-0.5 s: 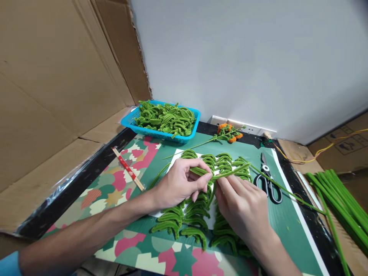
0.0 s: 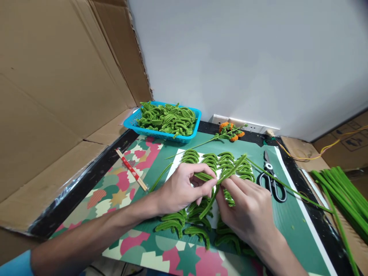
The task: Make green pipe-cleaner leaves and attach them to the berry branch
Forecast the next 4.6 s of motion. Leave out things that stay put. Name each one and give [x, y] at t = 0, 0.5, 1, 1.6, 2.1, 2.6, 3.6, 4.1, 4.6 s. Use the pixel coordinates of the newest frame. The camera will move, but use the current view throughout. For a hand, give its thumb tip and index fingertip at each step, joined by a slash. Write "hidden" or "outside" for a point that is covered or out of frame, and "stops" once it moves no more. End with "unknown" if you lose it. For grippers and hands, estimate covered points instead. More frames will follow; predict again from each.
green pipe-cleaner leaf: [216, 182] [218, 183] [217, 175] [220, 175] [219, 179] [228, 170] [247, 100] [235, 99] [232, 101]
left hand: [217, 182]/[215, 184] [219, 184]/[216, 187] [220, 179]/[213, 177] [219, 176]/[214, 178] [218, 178]/[212, 179] [219, 185]/[221, 184] [265, 93]/[239, 106] [237, 99]/[231, 107] [229, 103]/[229, 110]
right hand: [221, 185]/[225, 199] [221, 184]/[224, 201] [230, 184]/[222, 179] [238, 188]/[224, 181] [235, 191]/[221, 183] [229, 175]/[231, 184] [262, 104]/[249, 99] [247, 98]/[238, 98] [231, 93]/[232, 113]

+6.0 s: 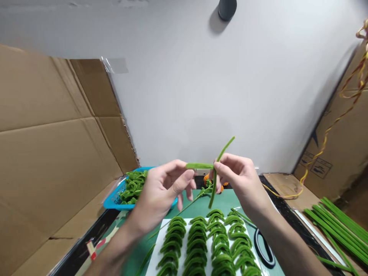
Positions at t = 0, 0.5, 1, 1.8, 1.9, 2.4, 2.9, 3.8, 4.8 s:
green pipe-cleaner leaf: [213, 166] [218, 160] [194, 169] [201, 176] [202, 178] [203, 179] [199, 180] [193, 180] [195, 176]
left hand: [197, 174]/[201, 180] [209, 179]/[211, 183] [191, 166]/[196, 164] [203, 177]/[209, 176] [207, 180]/[214, 180] [207, 182]/[213, 182] [207, 176]/[203, 180] [203, 171]/[200, 176] [205, 171]/[202, 172]
right hand: [210, 163]/[216, 177] [216, 159]/[214, 164] [202, 180]/[193, 187] [202, 176]/[204, 180] [203, 174]/[206, 177] [207, 171]/[201, 169] [204, 173]/[196, 170] [202, 174]/[193, 173] [203, 170]/[198, 166]

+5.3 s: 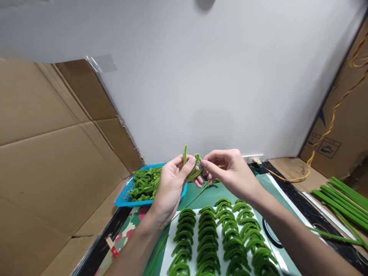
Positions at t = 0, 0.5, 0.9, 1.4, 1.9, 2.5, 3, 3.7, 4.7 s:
left hand: [202, 157]/[200, 167] [203, 164]/[199, 168] [204, 165]/[198, 168] [205, 166]/[199, 167] [204, 165]/[202, 167] [207, 167]/[201, 167] [210, 169]/[202, 171] [207, 168]/[202, 174] [205, 166]/[201, 174]
right hand: [198, 165]/[200, 173] [198, 167]/[201, 175] [200, 168]/[200, 171] [201, 166]/[204, 171] [205, 166]/[203, 171] [204, 166]/[200, 164] [200, 172]/[203, 166] [200, 169]/[202, 167] [200, 168]/[198, 162]

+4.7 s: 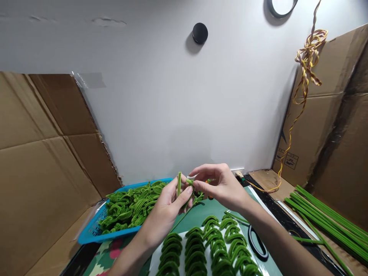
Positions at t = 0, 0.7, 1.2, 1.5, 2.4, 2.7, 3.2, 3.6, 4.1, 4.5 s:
green pipe-cleaner leaf: [185, 186] [185, 195] [190, 193] [193, 196] [186, 189] [184, 192] stops
left hand: [197, 184]/[192, 192] [197, 192]/[192, 200] [202, 195]/[202, 204] [205, 194]/[194, 212] [196, 186]/[197, 205] [196, 186]/[192, 205] [195, 183]/[194, 200] [192, 182]/[189, 199] [191, 183]/[191, 191] [196, 186]/[194, 194]
right hand: [191, 187]/[189, 181] [194, 188]/[197, 196] [196, 193]/[194, 196] [203, 188]/[188, 193] [198, 187]/[196, 192] [198, 187]/[198, 193] [199, 181]/[197, 186] [195, 186]/[194, 193] [198, 189]/[195, 196] [199, 191]/[197, 197]

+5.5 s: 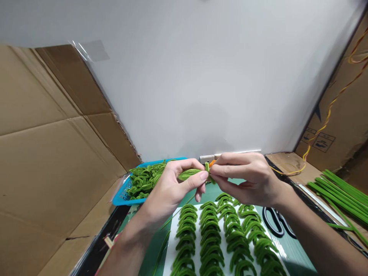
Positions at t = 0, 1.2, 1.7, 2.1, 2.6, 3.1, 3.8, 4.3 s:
green pipe-cleaner leaf: [194, 173] [199, 169] [199, 166] [198, 166] [200, 169] [200, 168] [193, 167] [194, 168]
left hand: [213, 176]/[207, 182] [216, 167]/[213, 174] [214, 164]/[212, 173] [210, 162]/[211, 172] [213, 168]/[215, 173] [214, 166]/[219, 166] [208, 165]/[205, 171] [209, 169]/[206, 176]
right hand: [217, 177]/[213, 188] [217, 170]/[213, 178] [211, 171]/[218, 177] [209, 171]/[217, 182] [211, 166]/[220, 182] [209, 162]/[219, 181] [209, 174]/[202, 156] [210, 171]/[207, 168]

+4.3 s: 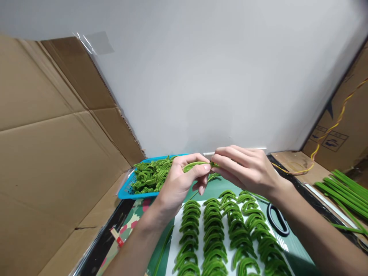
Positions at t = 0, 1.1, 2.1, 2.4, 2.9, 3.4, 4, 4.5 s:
green pipe-cleaner leaf: [198, 164] [198, 165] [211, 165] [207, 166] hidden hidden hidden [201, 165]
left hand: [214, 165]/[211, 172] [217, 163]/[216, 174] [206, 176]/[216, 171] [208, 159]/[215, 170] [213, 167]/[216, 170] [216, 158]/[215, 169] [214, 166]/[216, 168] [218, 161]/[213, 165]
right hand: [215, 168]/[211, 164] [216, 163]/[223, 176] [210, 161]/[234, 172] [215, 165]/[225, 178] [211, 158]/[229, 173] [215, 161]/[223, 170] [212, 158]/[225, 169] [215, 161]/[221, 172]

